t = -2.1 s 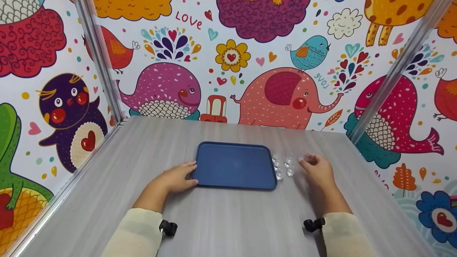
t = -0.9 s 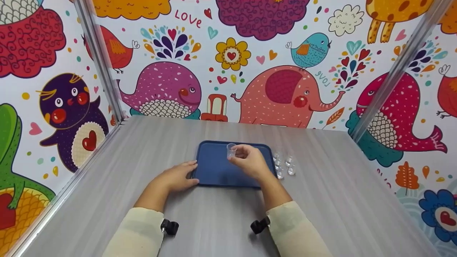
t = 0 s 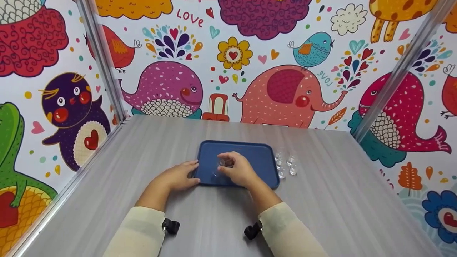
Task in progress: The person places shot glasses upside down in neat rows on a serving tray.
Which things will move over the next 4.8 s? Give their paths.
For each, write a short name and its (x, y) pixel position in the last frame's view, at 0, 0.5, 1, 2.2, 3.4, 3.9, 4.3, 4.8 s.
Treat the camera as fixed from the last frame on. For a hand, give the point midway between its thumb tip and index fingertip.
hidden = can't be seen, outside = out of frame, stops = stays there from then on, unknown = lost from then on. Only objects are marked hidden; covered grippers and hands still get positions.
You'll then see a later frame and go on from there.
clear shot glass: (218, 168) (213, 175) stops
clear shot glass: (293, 169) (293, 169) (293, 169) (293, 169) (294, 169) (297, 163) (297, 157) (279, 155)
right hand: (217, 166) (212, 175) (219, 168) (291, 158) (293, 173) (296, 167) (295, 161) (277, 159)

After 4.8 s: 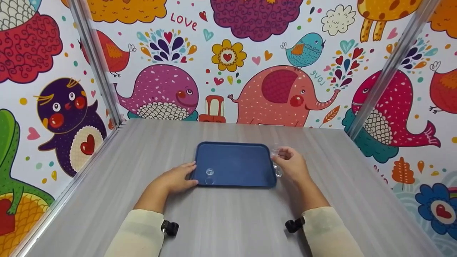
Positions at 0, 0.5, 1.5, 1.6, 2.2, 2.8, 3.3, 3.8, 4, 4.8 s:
clear shot glass: (275, 153) (246, 149) (227, 164) (226, 168) (222, 175) stops
right hand: (273, 158) (244, 156) (225, 163) (224, 166) (219, 176) (237, 165) (266, 151) (289, 150) (290, 153) (288, 162)

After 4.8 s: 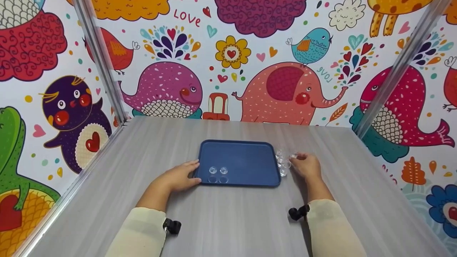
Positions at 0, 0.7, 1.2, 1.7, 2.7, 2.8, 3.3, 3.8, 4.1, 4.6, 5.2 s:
clear shot glass: (293, 158) (286, 143) (267, 143) (246, 148) (237, 172) stops
right hand: (292, 161) (285, 146) (265, 147) (248, 154) (236, 173) (235, 175) (242, 167) (278, 158) (288, 159) (285, 168) (282, 175)

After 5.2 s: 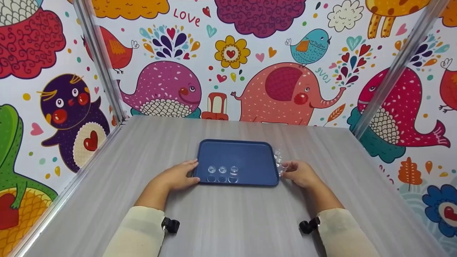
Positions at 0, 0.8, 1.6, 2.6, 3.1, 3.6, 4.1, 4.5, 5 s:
clear shot glass: (281, 170) (278, 160) (259, 168) (246, 174) stops
right hand: (281, 175) (277, 165) (256, 167) (242, 174) (258, 163) (276, 155) (283, 157) (278, 165) (279, 168)

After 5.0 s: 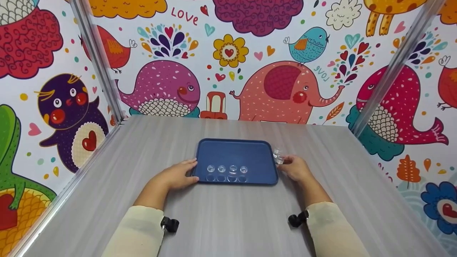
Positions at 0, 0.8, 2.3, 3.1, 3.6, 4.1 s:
clear shot glass: (279, 160) (274, 152) (259, 159) (254, 173) stops
right hand: (278, 166) (272, 157) (257, 157) (252, 172) (251, 172) (264, 158)

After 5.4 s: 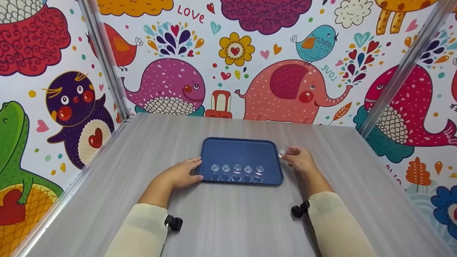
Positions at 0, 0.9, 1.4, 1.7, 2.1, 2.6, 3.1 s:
clear shot glass: (283, 153) (284, 153) (280, 154) (280, 153) (272, 153) (273, 162) (271, 173)
right hand: (284, 156) (282, 157) (278, 161) (277, 160) (272, 160) (270, 161) (268, 173)

